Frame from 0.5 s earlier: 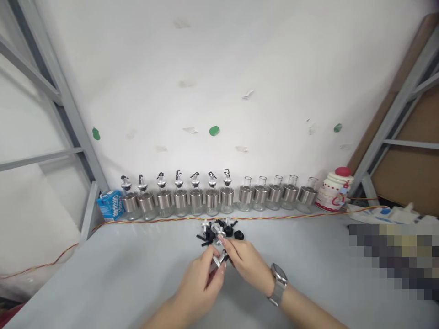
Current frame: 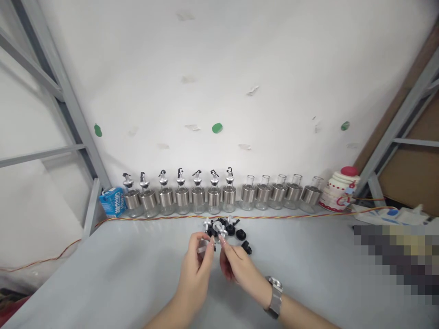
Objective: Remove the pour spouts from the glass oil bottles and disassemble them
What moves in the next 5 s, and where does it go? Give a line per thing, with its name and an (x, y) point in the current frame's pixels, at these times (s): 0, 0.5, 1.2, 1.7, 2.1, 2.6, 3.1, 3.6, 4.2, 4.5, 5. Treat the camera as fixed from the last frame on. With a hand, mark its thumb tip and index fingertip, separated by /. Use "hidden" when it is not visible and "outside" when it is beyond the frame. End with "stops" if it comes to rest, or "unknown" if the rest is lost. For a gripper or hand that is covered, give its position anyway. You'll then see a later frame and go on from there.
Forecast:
silver and black pour spout: (208, 245) (215, 251) (211, 260) (213, 262) (212, 262) (214, 255) (217, 263) (219, 262) (216, 258) (216, 263) (214, 254)
left hand: (214, 243)/(212, 245) (212, 245)/(215, 253) (210, 236)/(215, 253) (210, 238)/(217, 252) (208, 239)/(212, 241) (211, 243)/(210, 235) (210, 243)/(210, 237) (216, 242)/(213, 234) (208, 253)/(204, 237) (207, 258)/(205, 242) (205, 246)/(205, 232)
right hand: (223, 238)/(224, 269) (218, 249)/(220, 249) (215, 250)/(221, 255) (211, 257)/(222, 253) (215, 250)/(223, 255) (216, 247)/(219, 255) (217, 254)/(217, 249) (222, 249)/(218, 254) (216, 266)/(210, 246) (219, 272)/(212, 252) (215, 257)/(213, 249)

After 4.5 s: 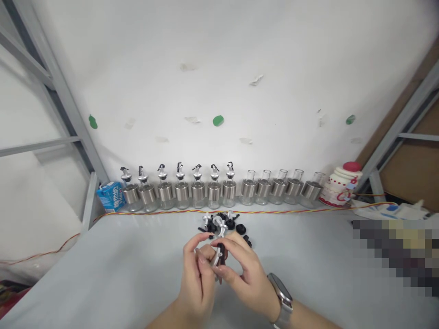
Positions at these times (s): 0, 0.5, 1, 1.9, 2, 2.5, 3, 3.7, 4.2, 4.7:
silver and black pour spout: (217, 258) (214, 249) (219, 251) (218, 251) (218, 251) (214, 253) (211, 257) (211, 248) (216, 254) (217, 253)
left hand: (207, 253)/(206, 237) (206, 241)/(205, 226) (211, 242)/(211, 229) (214, 241)/(216, 231) (215, 240)/(216, 230) (213, 238)/(217, 235) (215, 234)/(221, 233) (208, 228)/(213, 241) (215, 232)/(216, 251) (214, 235)/(216, 251)
right hand: (220, 266)/(213, 247) (216, 252)/(213, 243) (223, 246)/(216, 233) (219, 249)/(220, 245) (220, 249)/(222, 248) (221, 244)/(225, 260) (225, 246)/(228, 257) (219, 259)/(224, 267) (214, 264)/(227, 264) (215, 264)/(222, 259)

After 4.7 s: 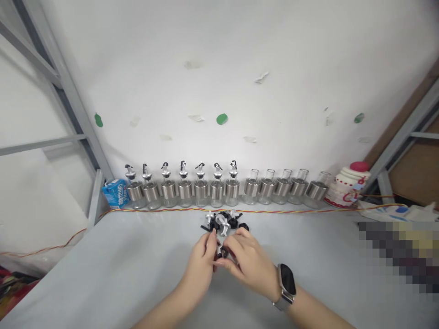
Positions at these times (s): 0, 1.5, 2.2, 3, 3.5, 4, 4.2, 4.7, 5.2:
silver and black pour spout: (220, 251) (214, 250) (217, 248) (214, 258) (218, 259) (219, 252) (222, 244) (225, 252) (227, 257)
black spout lever: (224, 253) (219, 254) (223, 248) (220, 260) (223, 259) (223, 245) (226, 237) (230, 241) (231, 247)
left hand: (217, 233)/(219, 249) (212, 232)/(214, 239) (218, 233)/(216, 249) (215, 232)/(212, 258) (210, 250)/(216, 262) (214, 236)/(222, 252) (213, 241)/(227, 249) (236, 261)/(234, 261) (237, 273)/(229, 266)
right hand: (218, 262)/(225, 257) (222, 257)/(227, 263) (226, 251)/(231, 255) (224, 263)/(230, 274) (225, 264)/(230, 266) (227, 241)/(230, 242) (225, 247)/(222, 230) (226, 251)/(225, 231) (225, 262)/(226, 237)

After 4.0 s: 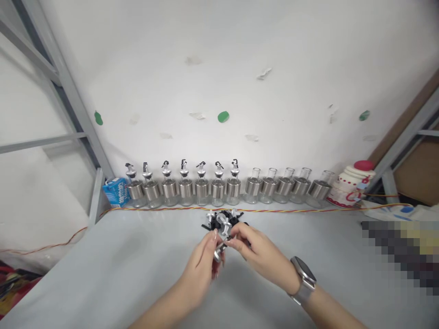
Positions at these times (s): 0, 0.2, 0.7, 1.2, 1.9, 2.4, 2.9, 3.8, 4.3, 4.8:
silver and black pour spout: (219, 251) (223, 243) (226, 252) (227, 257) (225, 258) (225, 260) (225, 257) (225, 260) (227, 259) (224, 255)
left hand: (214, 235)/(223, 251) (213, 241)/(228, 248) (238, 261)/(236, 261) (238, 273)/(230, 266) (227, 266)/(226, 265) (228, 263)/(226, 264) (225, 263)/(225, 262) (231, 268)/(227, 269) (234, 268)/(231, 270) (232, 263)/(236, 266)
right hand: (228, 240)/(231, 242) (226, 246)/(223, 230) (227, 251)/(226, 231) (226, 262)/(226, 237) (226, 249)/(232, 256) (228, 252)/(236, 263) (225, 245)/(231, 249) (227, 246)/(229, 253) (232, 244)/(228, 251) (224, 238)/(231, 256)

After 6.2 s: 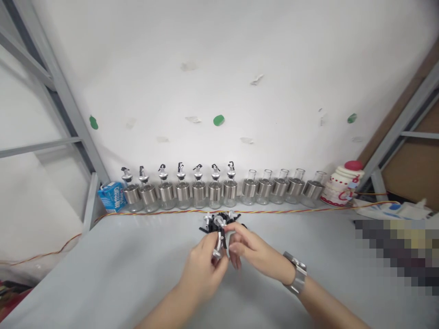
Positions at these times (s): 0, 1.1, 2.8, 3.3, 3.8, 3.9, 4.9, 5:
silver and black pour spout: (219, 247) (224, 247) (218, 260) (217, 260) (219, 257) (219, 258) (214, 253) (214, 254)
black spout lever: (224, 240) hidden hidden (220, 256) (223, 257) (223, 258) (218, 253) (218, 253)
left hand: (221, 254)/(225, 244) (218, 254)/(224, 252) (220, 236)/(223, 265) (217, 236)/(217, 265) (221, 238)/(220, 264) (221, 238)/(219, 265) (209, 234)/(212, 252) (209, 234)/(212, 253)
right hand: (230, 243)/(222, 235) (226, 239)/(234, 255) (225, 254)/(228, 264) (221, 259)/(227, 270) (222, 259)/(226, 267) (222, 262)/(226, 270) (221, 254)/(228, 269) (219, 254)/(227, 272)

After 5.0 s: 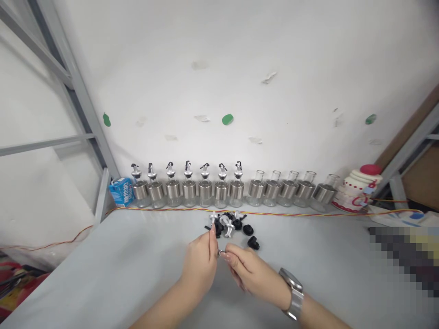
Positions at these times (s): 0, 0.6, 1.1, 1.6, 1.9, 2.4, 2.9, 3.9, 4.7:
silver and black pour spout: (220, 253) (222, 255) (221, 251) (208, 242) (201, 237) (214, 246) (216, 247) (214, 243) (208, 237)
black spout lever: (224, 252) (226, 255) (224, 252) (231, 243) (234, 238) (239, 231) hidden hidden hidden
left hand: (215, 233)/(218, 252) (217, 233)/(218, 255) (218, 234)/(211, 243) (220, 241)/(216, 252) (202, 225)/(199, 234) (210, 227)/(209, 246) (216, 226)/(219, 249) (215, 226)/(217, 246) (210, 224)/(215, 232)
right hand: (225, 253)/(233, 272) (226, 259)/(233, 265) (224, 258)/(229, 256) (231, 267)/(228, 268) (228, 266)/(232, 271) (242, 233)/(245, 234) (222, 254)/(229, 255) (221, 260)/(218, 232) (219, 262)/(212, 233)

